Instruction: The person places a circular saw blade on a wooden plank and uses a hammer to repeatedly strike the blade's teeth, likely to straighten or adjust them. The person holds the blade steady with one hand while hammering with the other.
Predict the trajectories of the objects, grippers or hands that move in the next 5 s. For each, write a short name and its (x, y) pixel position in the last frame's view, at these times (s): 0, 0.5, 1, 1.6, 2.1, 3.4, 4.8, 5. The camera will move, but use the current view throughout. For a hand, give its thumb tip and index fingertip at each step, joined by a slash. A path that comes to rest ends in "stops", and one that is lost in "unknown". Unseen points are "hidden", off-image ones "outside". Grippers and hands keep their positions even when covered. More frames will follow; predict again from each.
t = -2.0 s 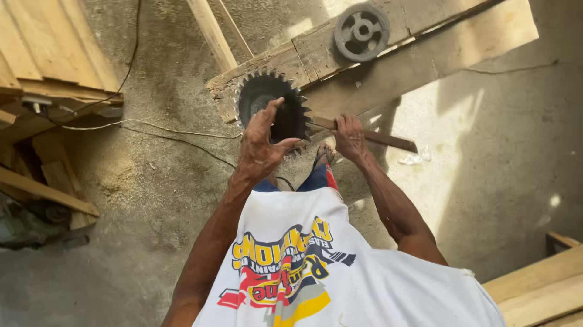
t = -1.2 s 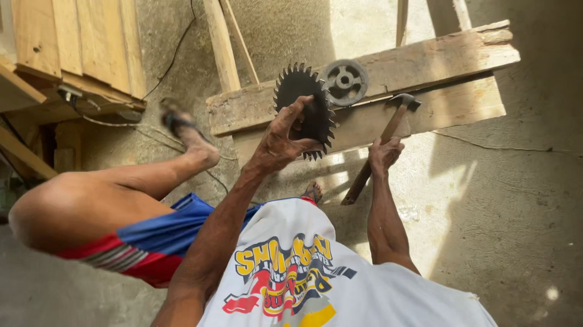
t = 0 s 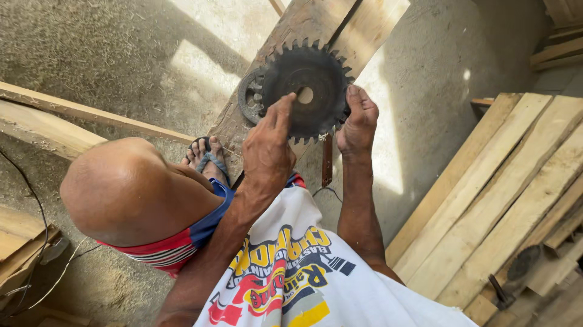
black circular saw blade: (305, 93) (294, 102) (289, 116) (273, 117) (272, 112) (300, 116) (256, 130) (257, 127)
left hand: (277, 135)/(290, 87) (281, 131)/(286, 113) (308, 151)/(300, 112) (295, 121)/(277, 100) (295, 114)/(275, 95) (297, 123)/(294, 101) (238, 117)/(235, 105) (235, 115)/(233, 104)
right hand: (352, 88)/(343, 89) (340, 80)/(330, 82) (335, 92)/(318, 98) (317, 104)/(311, 110) (318, 111)/(310, 103) (301, 123)/(307, 96) (328, 120)/(346, 115) (326, 121)/(328, 123)

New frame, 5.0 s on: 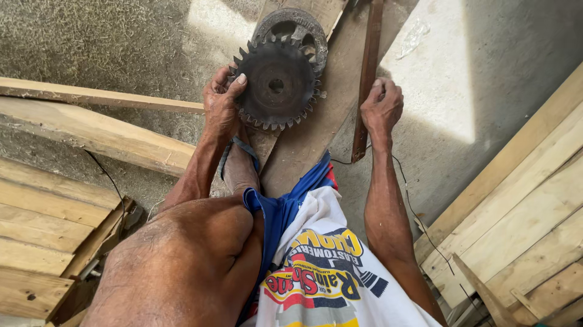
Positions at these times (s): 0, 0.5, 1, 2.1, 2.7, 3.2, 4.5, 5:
claw hammer with wooden handle: (369, 68) (350, 98) (294, 99) (292, 96) (357, 106) (358, 94) (344, 97) (360, 97)
left hand: (245, 73)/(241, 57) (247, 82)/(246, 67) (248, 79)/(244, 65) (250, 75)/(247, 62) (244, 83)/(241, 72) (241, 85)/(233, 75) (244, 92)/(242, 78) (244, 90)/(241, 81)
right hand: (372, 62)/(376, 65) (344, 115)/(351, 112) (316, 105)/(335, 69) (315, 101)/(331, 63) (338, 122)/(347, 106) (328, 112)/(345, 81) (313, 101)/(344, 70) (338, 105)/(356, 78)

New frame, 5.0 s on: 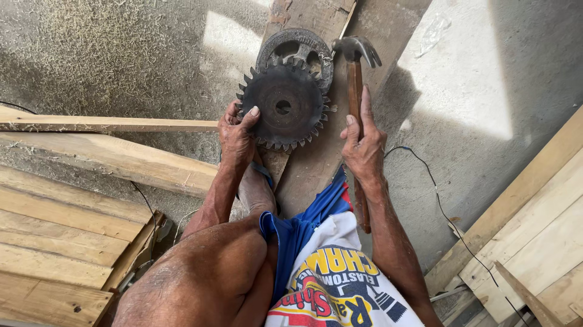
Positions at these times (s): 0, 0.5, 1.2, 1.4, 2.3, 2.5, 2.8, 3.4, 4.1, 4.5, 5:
claw hammer with wooden handle: (356, 127) (346, 122) (351, 125) (349, 127) (347, 122) (346, 123) (344, 124) (343, 124) (344, 121) (348, 121) (347, 132)
right hand: (349, 118)/(366, 90) (335, 123)/(352, 91) (333, 114)/(363, 82) (331, 117)/(360, 86) (339, 120)/(353, 87) (338, 121)/(352, 87) (336, 123)/(350, 90) (335, 124)/(348, 92) (338, 120)/(351, 88) (331, 109)/(356, 74) (329, 121)/(357, 87)

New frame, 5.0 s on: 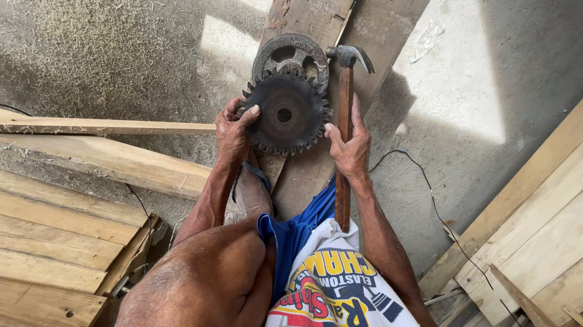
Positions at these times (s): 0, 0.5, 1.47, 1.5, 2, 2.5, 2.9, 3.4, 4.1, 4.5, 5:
claw hammer with wooden handle: (344, 134) (349, 132) (345, 131) (342, 131) (338, 120) (338, 130) (348, 131) (344, 133) (342, 126) (339, 132) (345, 134)
left hand: (256, 109)/(253, 97) (255, 101)/(251, 89) (254, 99)/(252, 88) (254, 99)/(252, 88) (254, 96)/(252, 87) (254, 103)/(253, 89) (253, 98)/(250, 86) (253, 92)/(248, 81) (254, 90)/(250, 82) (255, 104)/(255, 89) (258, 101)/(256, 89)
right hand: (326, 124)/(354, 91) (340, 125)/(355, 95) (336, 128)/(352, 95) (336, 127)/(352, 95) (315, 102)/(348, 62) (316, 115)/(348, 78) (336, 121)/(356, 91) (334, 132)/(348, 101) (329, 109)/(349, 74) (318, 111)/(347, 76) (329, 116)/(351, 85)

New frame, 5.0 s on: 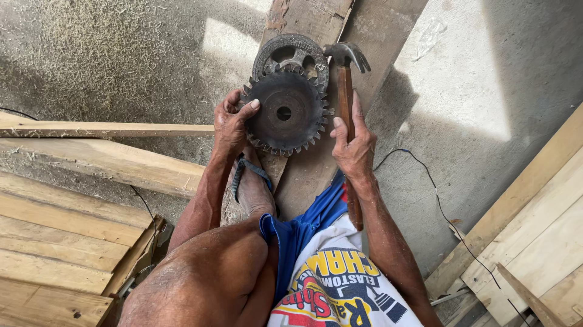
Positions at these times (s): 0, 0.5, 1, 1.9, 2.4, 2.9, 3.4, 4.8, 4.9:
claw hammer with wooden handle: (348, 132) (342, 128) (349, 121) (347, 131) (343, 127) stops
left hand: (260, 99)/(258, 87) (259, 99)/(257, 86) (259, 94)/(247, 77) (257, 99)/(253, 85) (257, 95)/(252, 79) (257, 98)/(254, 84) (254, 101)/(252, 86) (257, 97)/(253, 81) (257, 98)/(251, 81)
right hand: (332, 113)/(354, 82) (334, 125)/(346, 91) (335, 109)/(354, 73) (330, 114)/(353, 81) (332, 123)/(347, 91) (338, 120)/(355, 87) (317, 100)/(347, 63) (335, 126)/(345, 93) (337, 126)/(348, 94)

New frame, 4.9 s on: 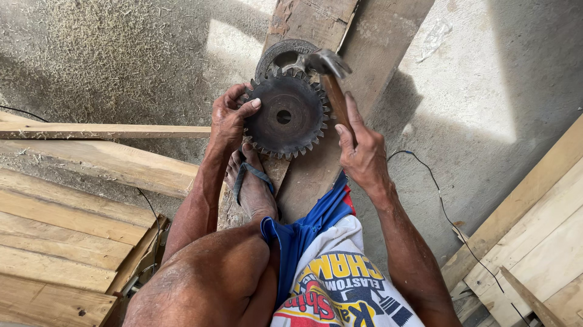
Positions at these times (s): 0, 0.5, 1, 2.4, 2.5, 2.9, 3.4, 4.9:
claw hammer with wooden handle: (345, 129) (346, 121) (345, 134) (354, 122) (349, 121) (345, 132) (352, 135) (350, 131)
left hand: (261, 101)/(255, 84) (261, 102)/(258, 89) (261, 109)/(255, 95) (260, 99)/(256, 84) (260, 101)/(256, 87) (259, 106)/(255, 91) (259, 109)/(254, 95) (260, 112)/(260, 95)
right hand: (340, 129)/(351, 98) (328, 106)/(352, 74) (327, 119)/(353, 87) (342, 115)/(359, 81) (332, 107)/(356, 71) (326, 116)/(352, 84) (335, 126)/(358, 95) (331, 118)/(362, 83)

